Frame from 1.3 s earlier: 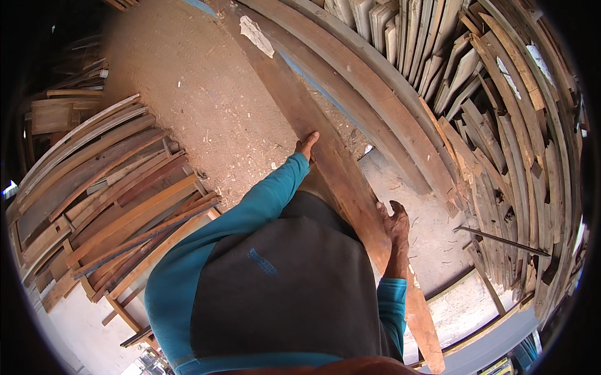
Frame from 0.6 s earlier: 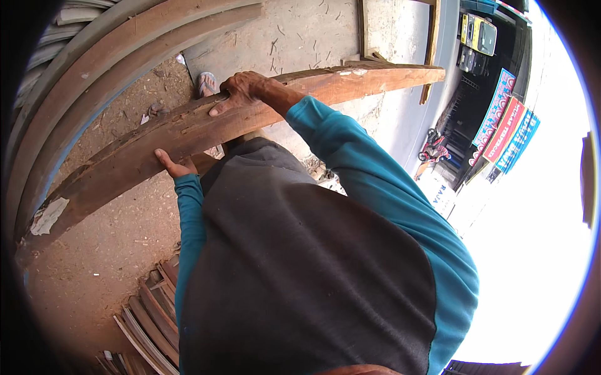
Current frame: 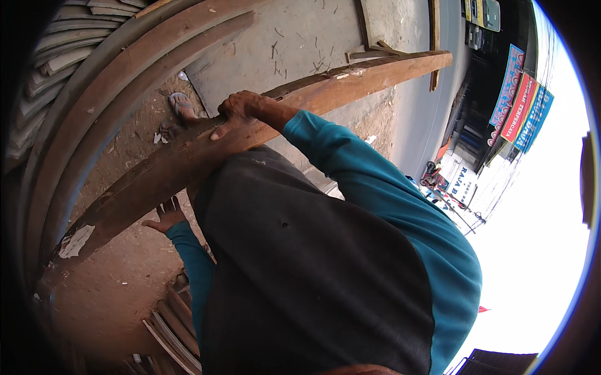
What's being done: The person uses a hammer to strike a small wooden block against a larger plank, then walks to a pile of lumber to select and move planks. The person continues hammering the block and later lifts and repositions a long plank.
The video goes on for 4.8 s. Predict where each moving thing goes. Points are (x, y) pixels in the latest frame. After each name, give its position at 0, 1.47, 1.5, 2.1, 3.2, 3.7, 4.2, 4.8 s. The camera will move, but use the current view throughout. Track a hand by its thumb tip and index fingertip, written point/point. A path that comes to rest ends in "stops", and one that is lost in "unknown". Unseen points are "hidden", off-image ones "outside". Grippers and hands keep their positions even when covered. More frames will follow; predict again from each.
long brown wooden beam with a white patch: (160, 173) (134, 183) (137, 180) (124, 178) (120, 241) (114, 263) (93, 263) (104, 253)
left hand: (142, 224)/(156, 201) (109, 236)/(106, 213) (107, 237)/(105, 213) (100, 244)/(99, 218) (102, 303)/(98, 279) (99, 324)/(90, 301) (95, 314)/(90, 297) (104, 324)/(98, 316)
right hand: (216, 139)/(231, 118) (222, 101)/(237, 99) (219, 97)/(236, 99) (196, 111)/(219, 102) (147, 224)/(173, 195) (116, 251)/(131, 229) (103, 222)/(116, 198) (101, 214)/(112, 201)

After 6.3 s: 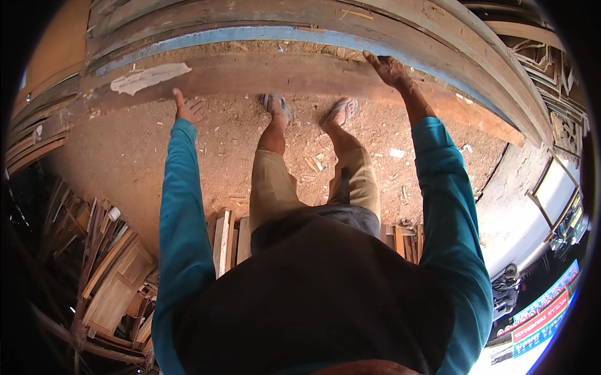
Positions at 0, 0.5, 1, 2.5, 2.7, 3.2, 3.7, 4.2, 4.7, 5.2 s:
long brown wooden beam with a white patch: (277, 73) (303, 81) stops
left hand: (171, 90)/(193, 95) (249, 203)/(250, 207) (201, 170)/(205, 172) (226, 202)/(233, 209) (219, 171)/(229, 178) (192, 46)/(203, 51) (312, 121)/(303, 116) (387, 116)/(378, 113) (504, 180)/(500, 172) (498, 183)/(493, 183)
right hand: (365, 53)/(373, 60) (379, 214)/(368, 219) (350, 242)/(339, 243) (381, 123)/(376, 128) (367, 140)/(367, 147) (345, 222)/(338, 225) (371, 245)/(363, 244) (417, 240)/(409, 238) (449, 259)/(442, 256) (499, 254)/(493, 253)

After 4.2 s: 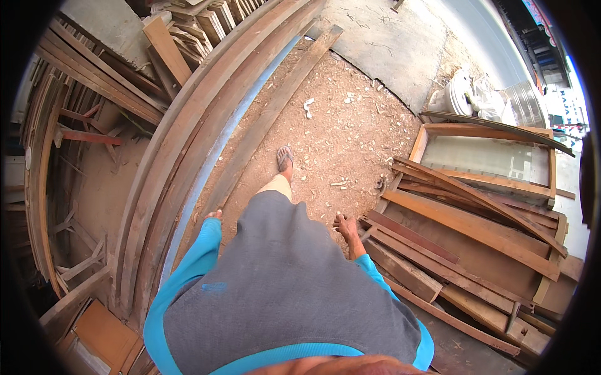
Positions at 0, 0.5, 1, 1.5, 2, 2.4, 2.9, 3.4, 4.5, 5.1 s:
long brown wooden beam with a white patch: (244, 152) (244, 152) (244, 152) (244, 152) (244, 152) (244, 152) (244, 152) (290, 92) (295, 84) (291, 72)
left hand: (220, 210)/(219, 213) (312, 84)/(306, 87) (315, 93)/(314, 99) (355, 57)/(352, 64) (356, 41)/(353, 45) (352, 44)/(346, 47) (349, 38)/(343, 41) (350, 36)/(345, 41) (318, 58)/(323, 69) (323, 57)/(310, 48)
right hand: (337, 212)/(335, 219) (385, 171)/(379, 177) (420, 82)/(419, 89) (399, 28)/(402, 35) (366, 44)/(367, 45) (333, 61)/(331, 60) (343, 63)/(343, 63) (334, 22)/(335, 30) (337, 24)/(343, 34) (331, 30)/(329, 24)

